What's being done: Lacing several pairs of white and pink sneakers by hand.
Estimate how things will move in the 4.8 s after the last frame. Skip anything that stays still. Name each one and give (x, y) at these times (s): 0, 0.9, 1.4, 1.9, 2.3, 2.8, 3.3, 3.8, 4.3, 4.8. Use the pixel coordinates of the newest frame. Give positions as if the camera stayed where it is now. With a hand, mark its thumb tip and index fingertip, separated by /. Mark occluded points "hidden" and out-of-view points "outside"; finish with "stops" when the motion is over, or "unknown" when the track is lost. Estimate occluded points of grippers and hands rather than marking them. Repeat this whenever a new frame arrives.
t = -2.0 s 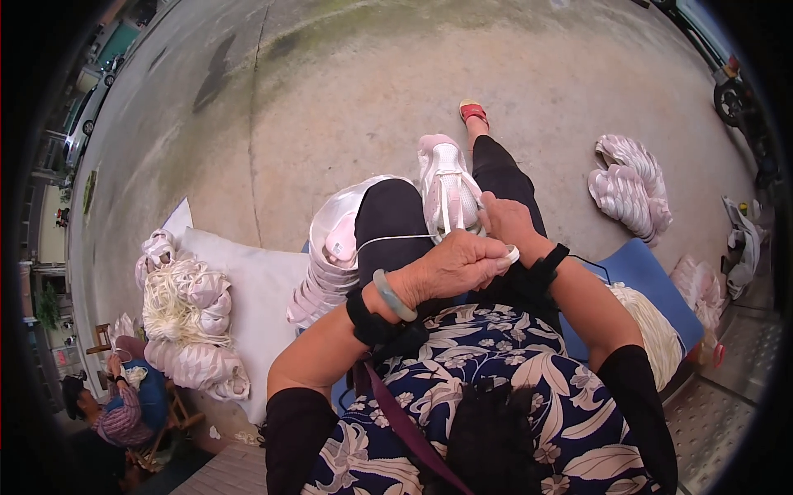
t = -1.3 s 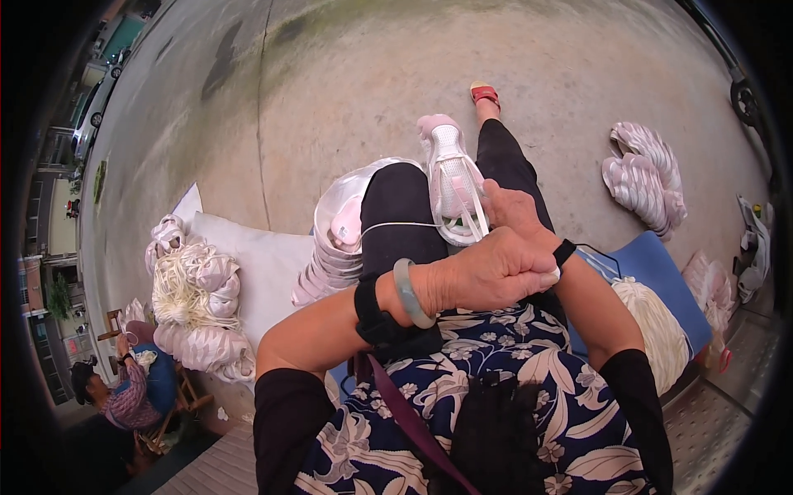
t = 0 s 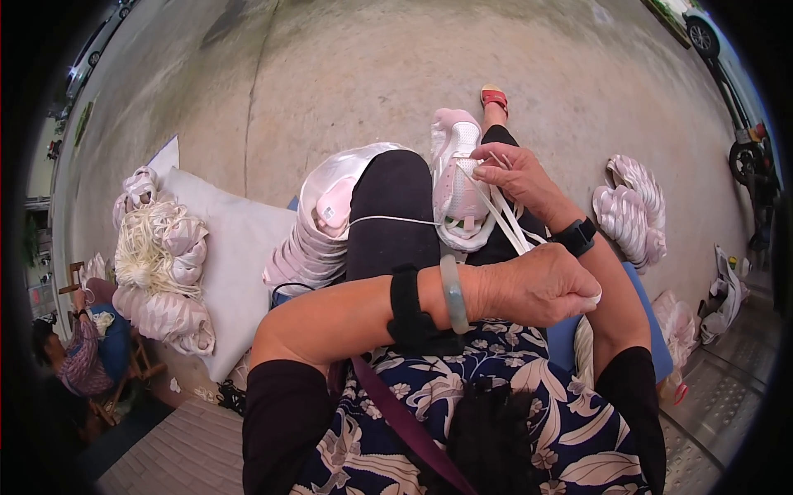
white flat shoelace: (496, 204) (509, 174) (461, 170) (463, 171) (462, 161) (466, 165) (467, 165) (472, 165) (462, 166) (461, 168)
left hand: (591, 304)/(564, 298) (444, 390)/(422, 378) (340, 210)/(332, 201) (450, 191)/(455, 175) (454, 194)/(453, 190) (435, 187)/(446, 176) (370, 193)/(372, 194) (176, 237)/(174, 242) (220, 225)/(223, 226) (193, 192)/(193, 195)
right hand: (483, 163)/(481, 160) (660, 201)/(653, 190) (564, 223)/(564, 220) (485, 181)/(483, 177) (482, 152)/(489, 154) (490, 174)/(497, 172) (549, 201)/(545, 195) (659, 243)/(660, 234) (580, 231)/(576, 243) (500, 190)/(495, 196)

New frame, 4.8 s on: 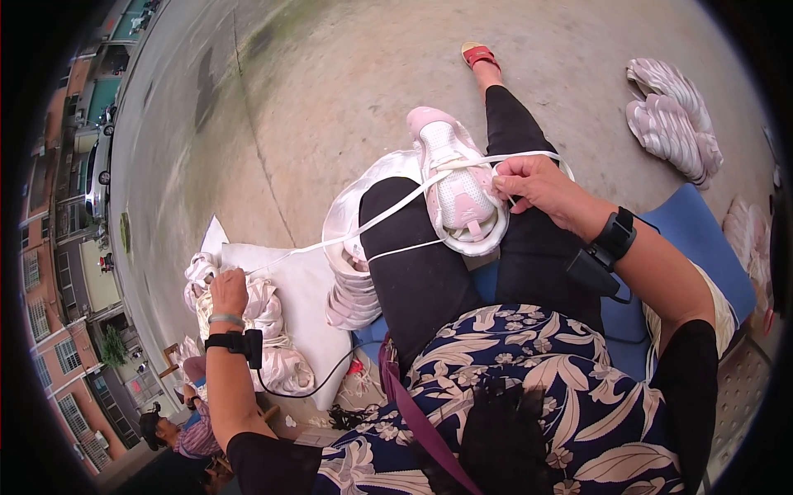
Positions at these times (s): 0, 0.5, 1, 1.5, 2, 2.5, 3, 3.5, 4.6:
white flat shoelace: (454, 165) (453, 165) (453, 164) (451, 165) (444, 165) (439, 172) (439, 167) (440, 165) (467, 146)
left hand: (235, 280)/(237, 282) (310, 241)/(325, 263) (416, 192)/(421, 197) (419, 193)/(420, 197) (418, 184)/(422, 193) (421, 179)/(423, 190) (426, 171)/(429, 184) (428, 168)/(429, 169) (429, 190)/(429, 183)
right hand: (495, 179)/(494, 187) (481, 155)/(482, 164) (472, 150)/(475, 152) (478, 154)/(479, 153) (471, 159)/(474, 157) (463, 184)/(466, 179) (462, 178)/(448, 168) (459, 175)/(450, 164) (440, 184)/(443, 182)

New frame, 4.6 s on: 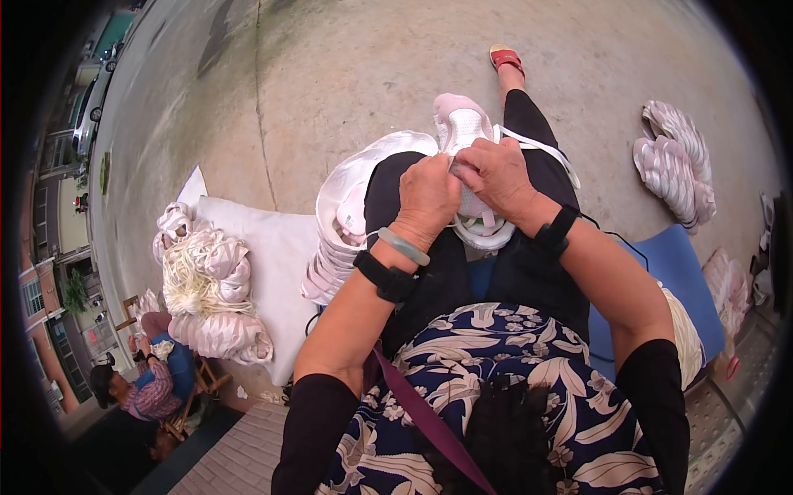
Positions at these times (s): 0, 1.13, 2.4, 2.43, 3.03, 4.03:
white flat shoelace: (496, 139) (480, 154) (475, 150) (476, 151) (484, 150) (482, 151)
left hand: (448, 173)/(448, 166) (462, 179)/(455, 164) (434, 134)/(443, 138) (438, 134)/(446, 139) (459, 164)/(458, 154) (463, 173)/(453, 166)
right hand: (460, 169)/(464, 168) (658, 213)/(662, 218) (541, 180)/(543, 177) (549, 181)/(551, 178) (509, 193)/(512, 156) (498, 183)/(508, 159)

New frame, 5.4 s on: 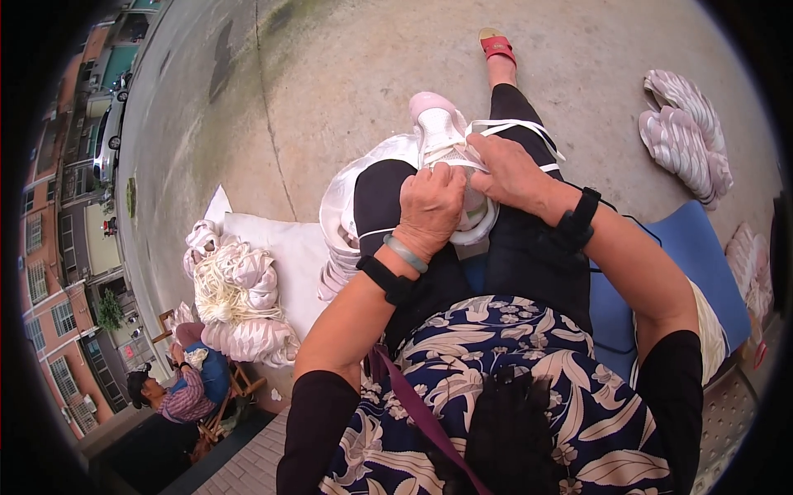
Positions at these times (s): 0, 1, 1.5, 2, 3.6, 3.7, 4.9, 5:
left hand: (459, 184)/(461, 176) (394, 219)/(388, 227) (301, 293)/(298, 295) (424, 188)/(428, 164) (439, 190)/(441, 160) (437, 189)/(440, 160) (334, 227)/(334, 216) (326, 233)/(327, 223)
right hand: (476, 174)/(480, 155) (477, 179)/(485, 159) (547, 203)/(548, 207) (482, 146)/(484, 135) (448, 129)/(470, 146) (455, 128)/(477, 145) (519, 160)/(521, 159) (543, 156)/(545, 157)

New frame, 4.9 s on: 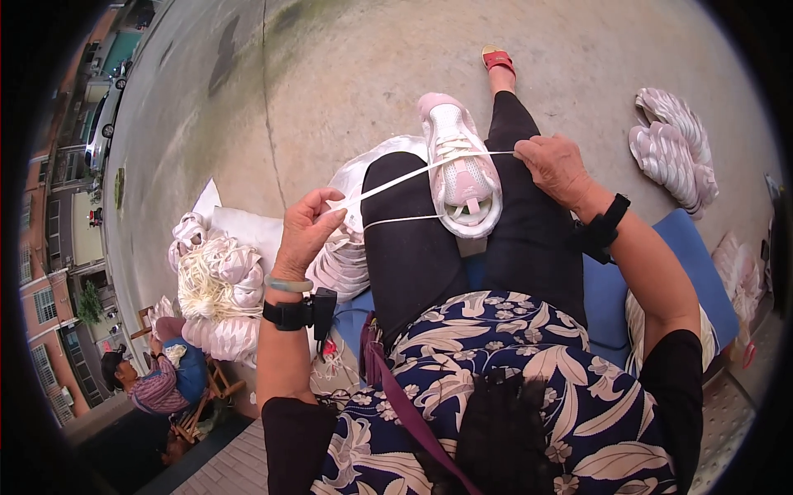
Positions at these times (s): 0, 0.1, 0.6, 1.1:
left hand: (340, 212)/(341, 201) (330, 219)/(331, 209) (215, 263)/(214, 263) (380, 221)/(384, 241)
right hand: (522, 157)/(524, 157) (544, 155)/(546, 156) (696, 166)/(693, 154) (532, 174)/(528, 183)

